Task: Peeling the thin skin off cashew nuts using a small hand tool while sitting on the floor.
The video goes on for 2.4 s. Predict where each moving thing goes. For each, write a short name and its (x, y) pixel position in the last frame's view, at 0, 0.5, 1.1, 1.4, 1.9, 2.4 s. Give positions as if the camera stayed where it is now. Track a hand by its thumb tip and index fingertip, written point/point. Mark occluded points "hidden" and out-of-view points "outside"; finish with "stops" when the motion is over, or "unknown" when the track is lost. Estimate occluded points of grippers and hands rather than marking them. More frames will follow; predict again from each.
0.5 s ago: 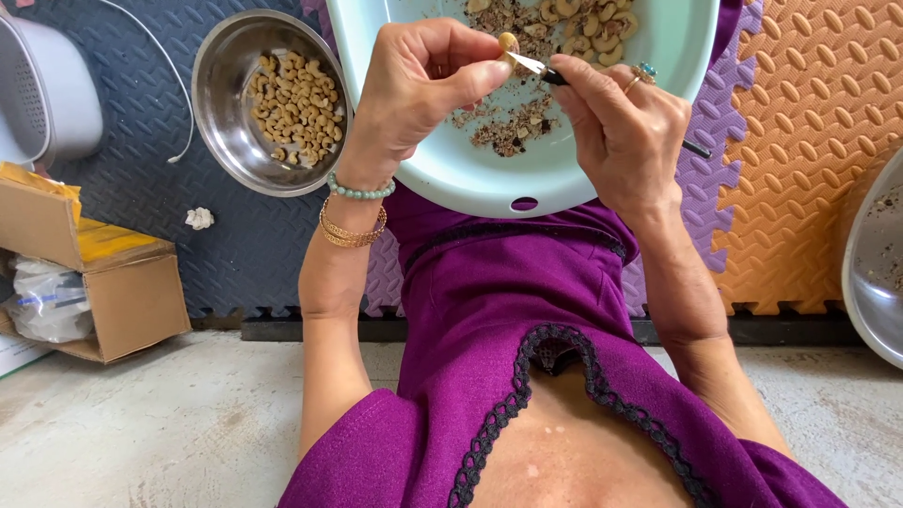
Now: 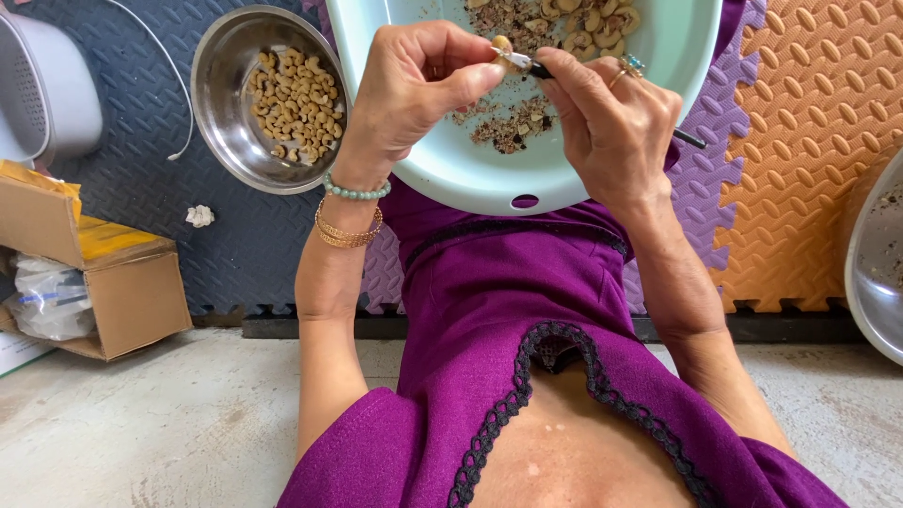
cashew nut: (502, 48) (499, 50) (514, 91) (494, 53) (501, 49) (506, 96)
small black-handled peeling knife: (578, 85) (579, 87) (577, 73) (577, 98) (573, 101) (600, 86)
left hand: (494, 78)/(501, 59) (491, 81)/(498, 56) (503, 114)/(510, 93) (480, 78)/(492, 30) (482, 75)/(493, 33) (507, 113)/(507, 86)
right hand: (547, 70)/(545, 52) (549, 77)/(549, 54) (547, 57)/(544, 36) (546, 86)/(546, 62) (540, 89)/(544, 66) (566, 61)/(569, 50)

